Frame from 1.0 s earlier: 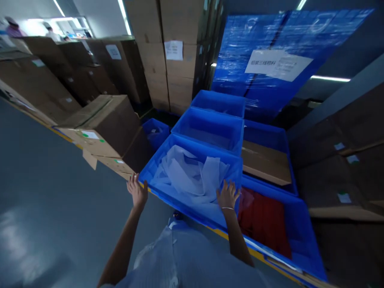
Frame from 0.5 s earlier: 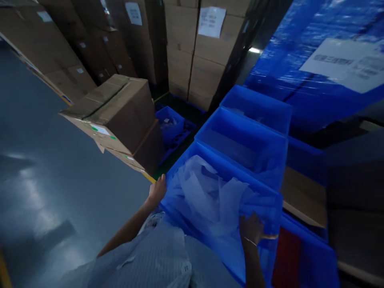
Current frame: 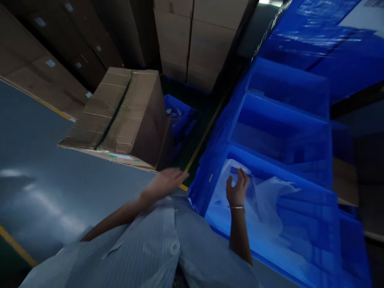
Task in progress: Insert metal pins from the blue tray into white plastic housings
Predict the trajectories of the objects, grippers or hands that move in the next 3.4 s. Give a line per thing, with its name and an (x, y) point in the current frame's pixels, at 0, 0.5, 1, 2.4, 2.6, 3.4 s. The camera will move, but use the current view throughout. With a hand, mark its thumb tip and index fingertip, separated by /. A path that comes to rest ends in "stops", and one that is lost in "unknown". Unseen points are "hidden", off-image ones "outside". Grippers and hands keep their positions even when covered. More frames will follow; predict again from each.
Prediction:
left hand: (178, 184)/(187, 178) (137, 125)/(130, 116) unknown
right hand: (233, 178)/(238, 169) (192, 153)/(194, 152) (199, 113)/(199, 112) (211, 87)/(209, 88) unknown

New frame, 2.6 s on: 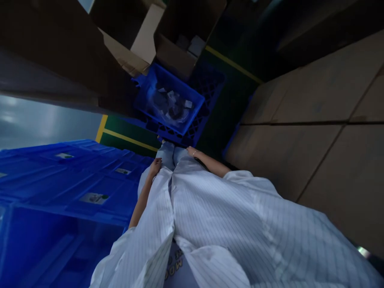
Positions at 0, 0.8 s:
left hand: (164, 159)/(163, 159) (153, 153)/(153, 155)

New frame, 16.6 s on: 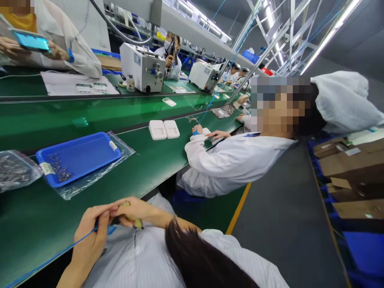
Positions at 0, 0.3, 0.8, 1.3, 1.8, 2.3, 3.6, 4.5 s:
yellow-handled hand tool: (132, 216) (105, 246) (85, 224) hidden hidden (83, 197) (70, 200) (66, 199)
blue anti-static wrist strap: (108, 229) (66, 251) (49, 216) (65, 202) (68, 197) (71, 193) (47, 210) (38, 205)
left hand: (105, 211)/(109, 205) (59, 254)/(60, 218) (66, 242)/(67, 202) (57, 201)/(76, 194) unknown
right hand: (105, 216)/(108, 219) (58, 254)/(74, 244) (38, 219)/(54, 215) unknown

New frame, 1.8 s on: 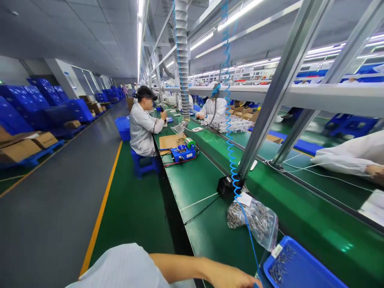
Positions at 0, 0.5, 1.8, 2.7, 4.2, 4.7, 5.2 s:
blue anti-static wrist strap: outside outside (248, 283) (248, 265) (231, 269) (244, 272) (267, 273)

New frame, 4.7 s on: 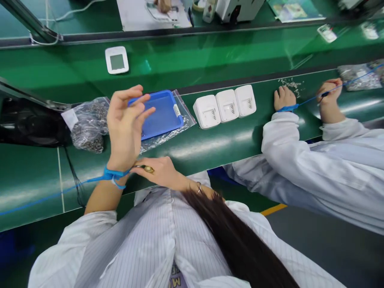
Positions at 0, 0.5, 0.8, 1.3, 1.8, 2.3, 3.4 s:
yellow-handled hand tool: (146, 169) (142, 160) (198, 147) (206, 136) (210, 130) (185, 157) (183, 159)
white plastic housing: (208, 111) (208, 111) (208, 111) (208, 111) (208, 111) (189, 159) (188, 156)
blue anti-static wrist strap: (115, 174) (120, 154) (133, 173) (135, 168) (135, 170) (131, 179) (129, 179)
left hand: (145, 106)/(144, 97) (172, 130)/(170, 134) (174, 157)/(179, 155) (172, 151)/(174, 151) (172, 151)/(175, 151) (176, 165)/(175, 144) (177, 168)/(177, 145)
right hand: (129, 174)/(130, 170) (129, 158)/(132, 157) (190, 142)/(191, 142) (202, 132)/(204, 130) (204, 122)/(206, 123) (177, 154)/(179, 154) (177, 159)/(180, 157)

